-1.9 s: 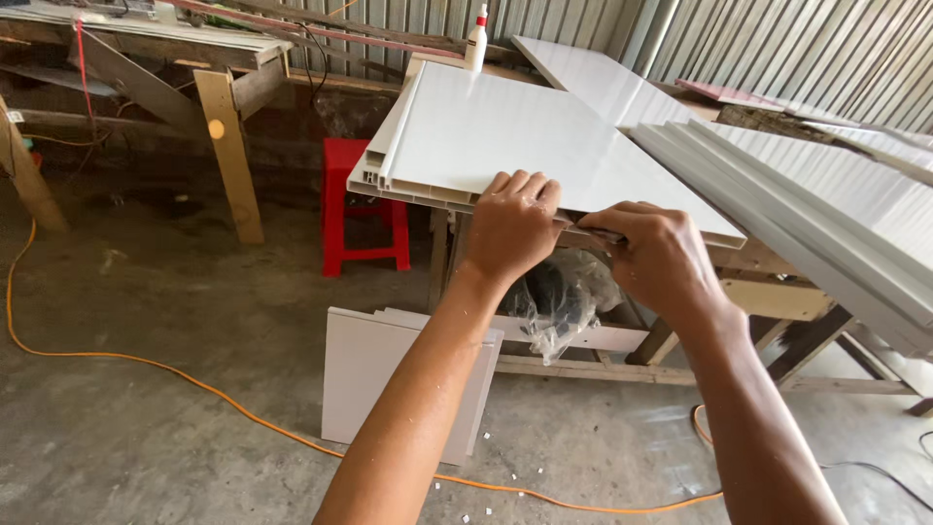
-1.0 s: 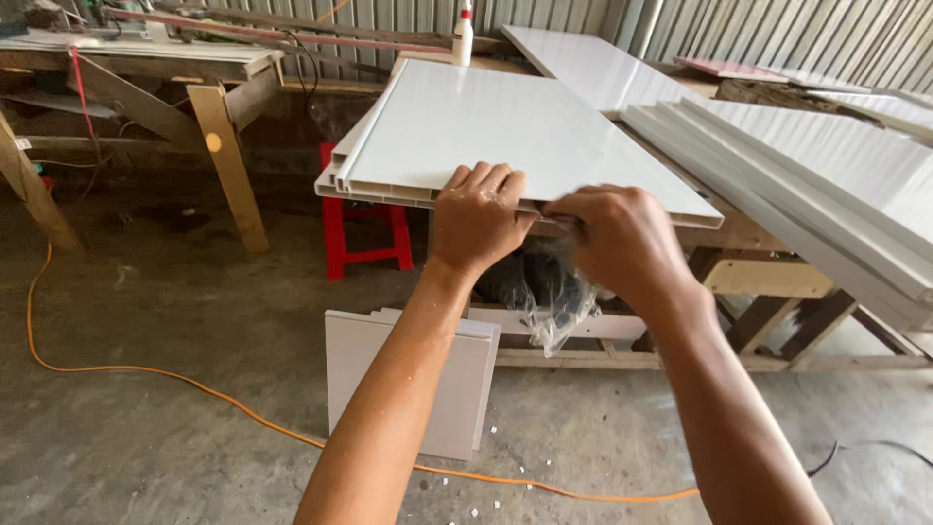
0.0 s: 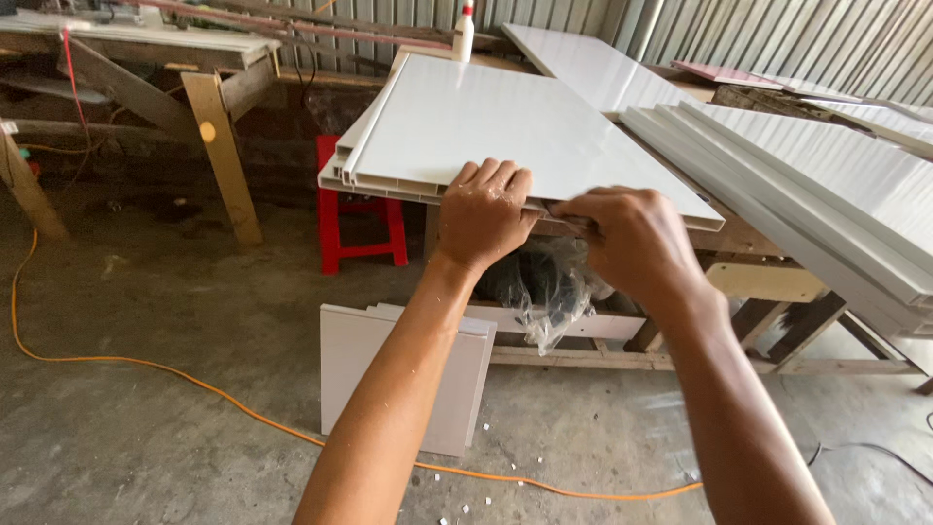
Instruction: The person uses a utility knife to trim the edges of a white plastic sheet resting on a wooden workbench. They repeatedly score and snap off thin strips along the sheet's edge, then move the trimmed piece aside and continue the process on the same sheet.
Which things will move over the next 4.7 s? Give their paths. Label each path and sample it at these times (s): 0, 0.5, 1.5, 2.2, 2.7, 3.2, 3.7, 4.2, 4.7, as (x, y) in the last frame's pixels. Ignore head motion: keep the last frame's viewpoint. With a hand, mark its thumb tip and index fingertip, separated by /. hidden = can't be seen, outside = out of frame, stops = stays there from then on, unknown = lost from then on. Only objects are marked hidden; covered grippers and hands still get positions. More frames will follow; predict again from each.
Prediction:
white hollow plastic panel: (493, 131) (500, 130) (495, 131) (497, 132) (496, 133) (495, 129) (500, 126) (514, 128) (518, 129)
brown folded sandpaper: (566, 222) (564, 218) (565, 222) (630, 249) (572, 221) (575, 220) (558, 225) stops
right hand: (586, 228)/(561, 219) (584, 228)/(559, 220) (589, 233)/(561, 223) (624, 256)/(617, 238) (589, 227)/(579, 228) (575, 227)/(576, 229) (561, 240)/(567, 247) (554, 226)/(560, 229) (555, 227)/(561, 230)

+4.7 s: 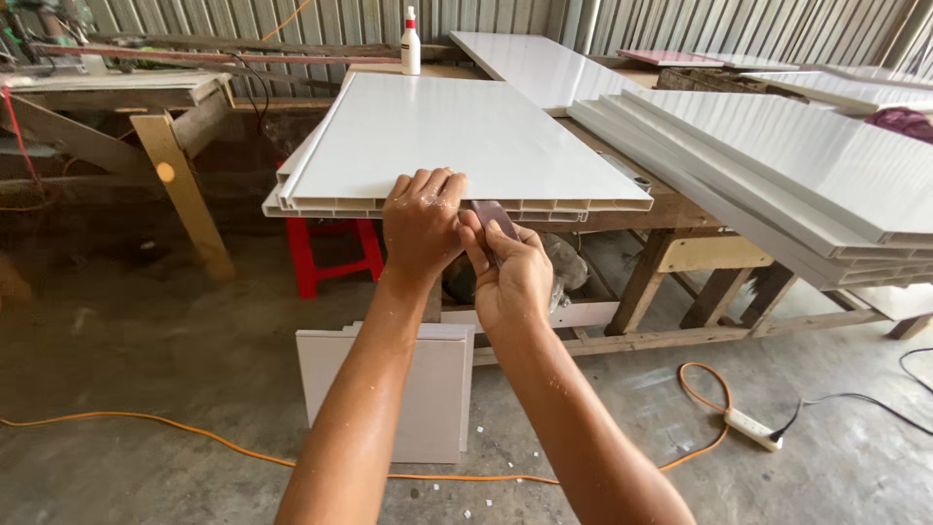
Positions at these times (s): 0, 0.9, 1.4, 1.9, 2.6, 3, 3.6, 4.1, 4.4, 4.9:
white hollow plastic panel: (445, 136) (465, 128) (458, 130) (447, 129) (433, 140) (431, 142) (427, 145) (426, 149) stops
utility knife: hidden (604, 153) (626, 169) (683, 140) (753, 282) (708, 252) (667, 225) (645, 219) stops
left hand: (463, 200)/(459, 189) (487, 200)/(466, 180) (489, 195)/(464, 177) (465, 199)/(458, 179) (529, 187)/(530, 180) (535, 191)/(533, 178) (545, 198)/(540, 179) (547, 195)/(542, 178) (551, 201)/(541, 179) (531, 191)/(534, 182)
right hand: (492, 224)/(499, 227) (598, 176)/(608, 159) (625, 189)/(631, 178) (697, 177)/(704, 147) (714, 218)/(677, 210) (650, 215)/(636, 190) (636, 207)/(634, 192) (627, 210)/(637, 195) (628, 210)/(638, 197) (642, 214)/(631, 195)

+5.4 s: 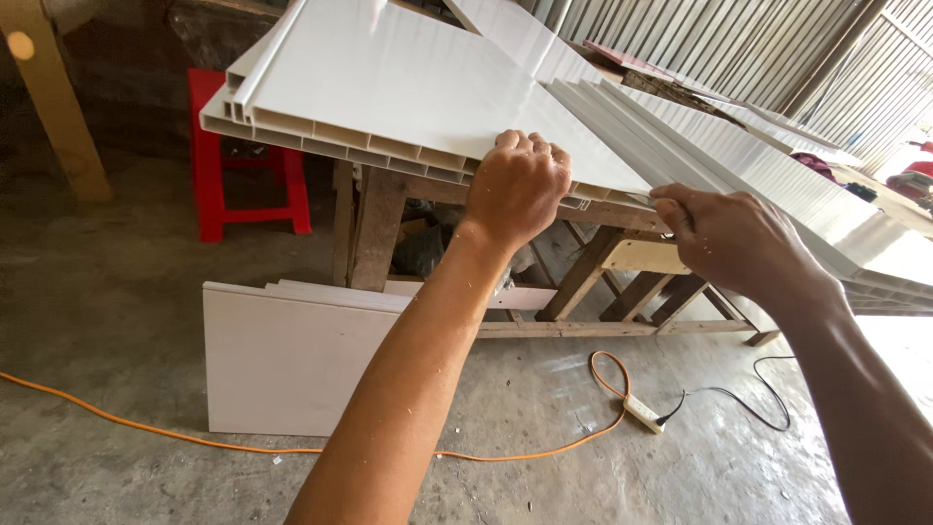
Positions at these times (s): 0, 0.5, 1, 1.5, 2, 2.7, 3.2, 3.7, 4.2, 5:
white hollow plastic panel: (417, 80) (410, 86) (425, 81) (483, 73) (527, 79) (533, 89) (541, 87) (517, 82) (523, 83) (525, 83)
utility knife: (659, 209) (654, 209) (663, 205) (718, 252) (633, 262) (631, 216) (629, 210) (633, 215) (631, 236) (636, 242)
left hand: (542, 162)/(546, 159) (544, 161)/(544, 161) (541, 163)/(543, 153) (567, 193)/(573, 148) (611, 207)/(629, 202) (627, 211)/(624, 198) (601, 210)/(633, 199) (618, 210)/(619, 203) (600, 218)/(627, 210) (617, 213)/(639, 203)
right hand: (667, 202)/(650, 200) (654, 201)/(654, 215) (657, 208)/(653, 200) (721, 221)/(689, 196) (624, 206)/(633, 181) (628, 224)/(647, 187) (622, 225)/(644, 187) (623, 227)/(637, 195) (619, 225)/(632, 188) (619, 231)/(634, 186)

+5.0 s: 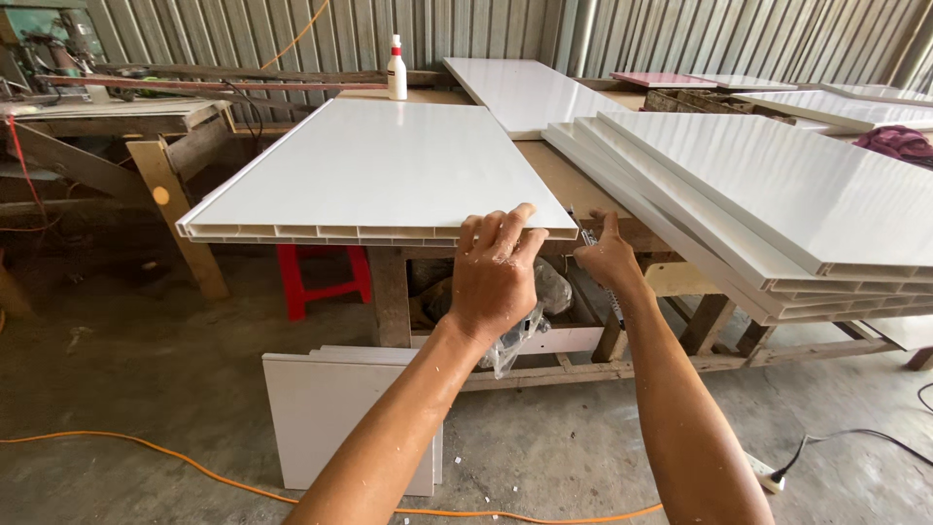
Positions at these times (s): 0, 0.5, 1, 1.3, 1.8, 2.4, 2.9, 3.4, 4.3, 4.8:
white hollow plastic panel: (401, 160) (400, 162) (390, 166) (384, 169) (376, 176) (377, 176) (367, 179) (370, 179) (359, 182) (361, 176)
utility knife: (599, 270) (603, 272) (661, 275) (622, 286) (599, 274) (573, 258) (573, 254) (567, 252) (561, 249) (571, 241)
left hand: (526, 249)/(542, 237) (532, 252)/(538, 201) (515, 210)/(517, 213) (509, 213)/(513, 214) (499, 217)/(514, 219) (502, 215)/(513, 219) (506, 212)/(512, 220) (506, 213)/(515, 217) (513, 216)/(521, 217) (496, 223)/(515, 228)
right hand: (575, 262)/(589, 216) (579, 259)/(592, 214) (623, 214)/(613, 195) (579, 256)/(572, 207) (557, 245)/(554, 213) (546, 245)/(548, 208) (546, 239)/(541, 216) (549, 242)/(544, 222) (548, 251)/(546, 216) (557, 238)/(549, 224)

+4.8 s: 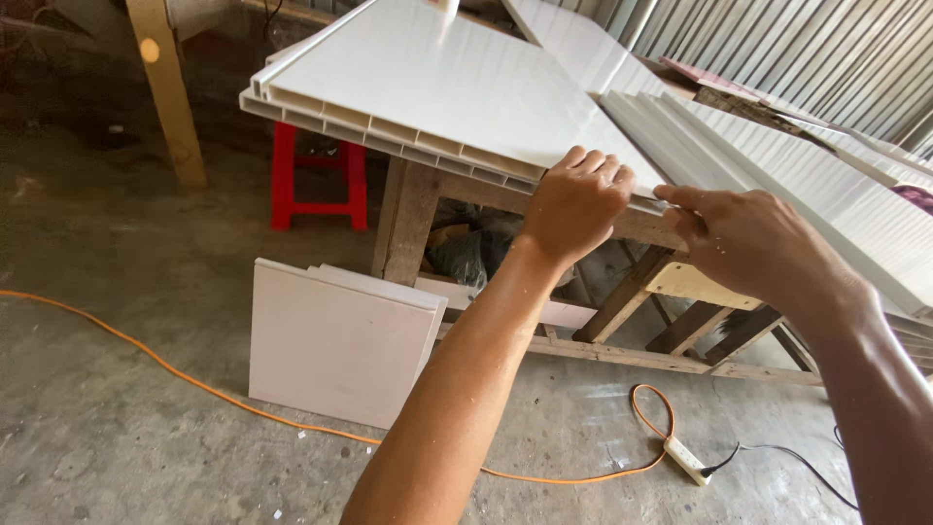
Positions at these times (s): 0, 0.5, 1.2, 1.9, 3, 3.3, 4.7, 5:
white hollow plastic panel: (455, 80) (463, 88) (476, 85) (476, 79) (464, 84) (479, 81) (530, 75) (530, 75)
utility knife: (682, 219) (689, 219) (684, 225) (670, 224) (675, 215) (675, 232) (663, 280) (663, 283)
left hand: (591, 178)/(612, 188) (618, 172)/(620, 177) (598, 174)/(610, 186) (596, 178)/(613, 185) (601, 173)/(612, 188) (608, 175)/(626, 173) (607, 222)/(644, 210) (581, 219)/(646, 213)
right hand: (675, 212)/(656, 194) (676, 210)/(653, 192) (683, 227)/(653, 197) (669, 231)/(664, 215) (668, 213)/(658, 205) (667, 233)/(658, 200) (629, 242)/(653, 209) (628, 238)/(652, 207)

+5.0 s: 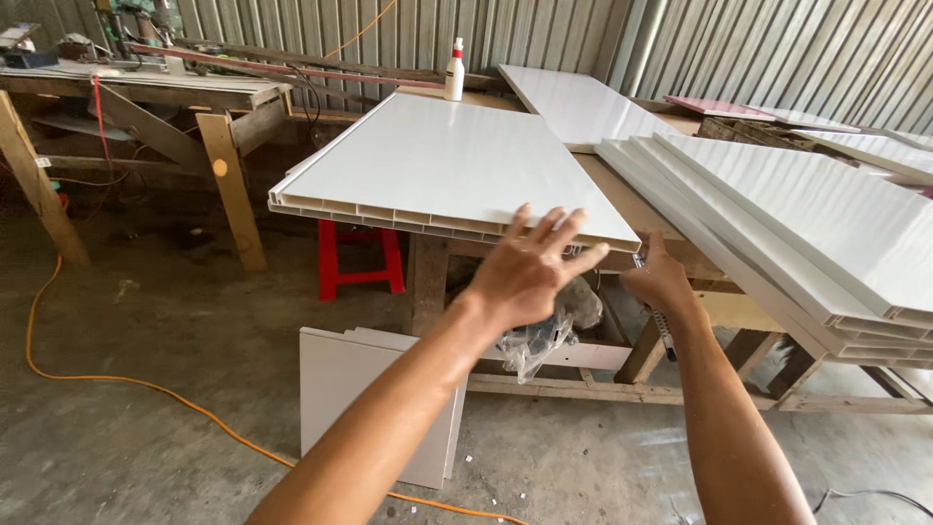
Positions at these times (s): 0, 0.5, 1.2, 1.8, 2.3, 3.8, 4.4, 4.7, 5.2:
white hollow plastic panel: (462, 160) (462, 160) (462, 160) (442, 160) (401, 167) (351, 173) stops
utility knife: (657, 314) (654, 314) (660, 319) (684, 408) (529, 312) (411, 222) (405, 222) (418, 222) (413, 227)
left hand: (547, 266)/(604, 253) (598, 258)/(597, 248) (354, 235)/(349, 186) (401, 224)/(387, 208) (393, 227)/(389, 206) (365, 232)/(394, 207) (360, 230)/(387, 204) (368, 227)/(387, 207) (367, 228)/(392, 209)
right hand: (615, 276)/(636, 244) (617, 273)/(632, 245) (628, 283)/(640, 240) (640, 360)/(635, 341) (526, 336)/(520, 287) (411, 228)/(410, 216) (391, 233)/(406, 212) (409, 232)/(419, 212) (401, 231)/(414, 205)

